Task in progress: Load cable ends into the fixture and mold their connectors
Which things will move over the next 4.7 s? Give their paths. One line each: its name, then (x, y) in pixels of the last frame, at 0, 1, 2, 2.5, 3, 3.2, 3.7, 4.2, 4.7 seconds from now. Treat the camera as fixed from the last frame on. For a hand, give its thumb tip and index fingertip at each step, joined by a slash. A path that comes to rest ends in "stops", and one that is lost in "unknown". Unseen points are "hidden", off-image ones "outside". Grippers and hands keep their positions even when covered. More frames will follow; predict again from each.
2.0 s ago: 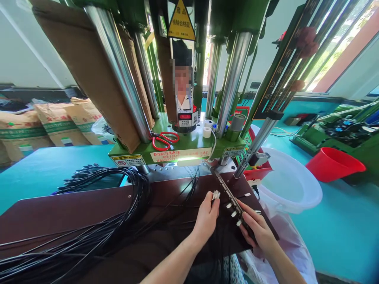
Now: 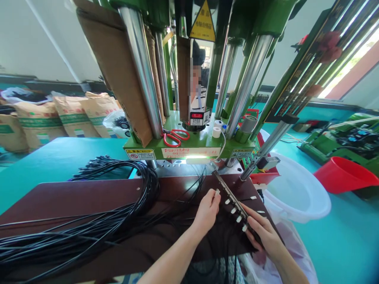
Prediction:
metal fixture bar: (233, 199) (231, 203) (231, 206) (199, 185) (207, 179) stops
bunch of black cables: (224, 233) (222, 233) (227, 231) (209, 208) (211, 200) stops
bunch of black cables: (197, 188) (197, 188) (197, 188) (197, 188) (201, 177) (202, 174) (202, 177) stops
left hand: (220, 194)/(216, 202) (217, 192)/(213, 204) (219, 208)/(218, 197) (187, 190)/(188, 190) unknown
right hand: (248, 215)/(238, 204) (246, 218)/(236, 206) (252, 219)/(244, 205) (222, 179)/(214, 180) (222, 177)/(215, 176) stops

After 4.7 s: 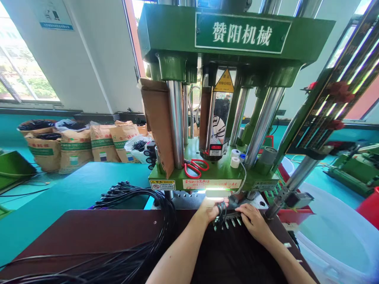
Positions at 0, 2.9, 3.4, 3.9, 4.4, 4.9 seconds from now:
metal fixture bar: hidden hidden hidden (215, 182) (211, 199) (215, 199)
bunch of black cables: (221, 213) (222, 208) (223, 201) (234, 215) (232, 275) hidden
left hand: (225, 198)/(225, 189) (224, 197)/(222, 188) (220, 190)/(220, 186) (235, 212)/(241, 218) (233, 274)/(237, 282) unknown

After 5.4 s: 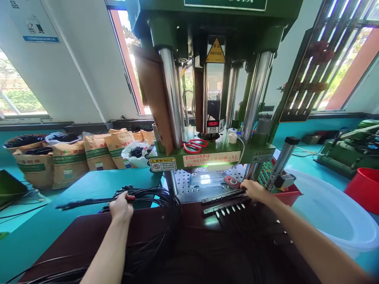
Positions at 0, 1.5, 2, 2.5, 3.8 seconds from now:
metal fixture bar: (224, 196) (215, 196) hidden hidden hidden
bunch of black cables: (238, 230) (228, 198) (221, 195) (220, 196) (218, 200)

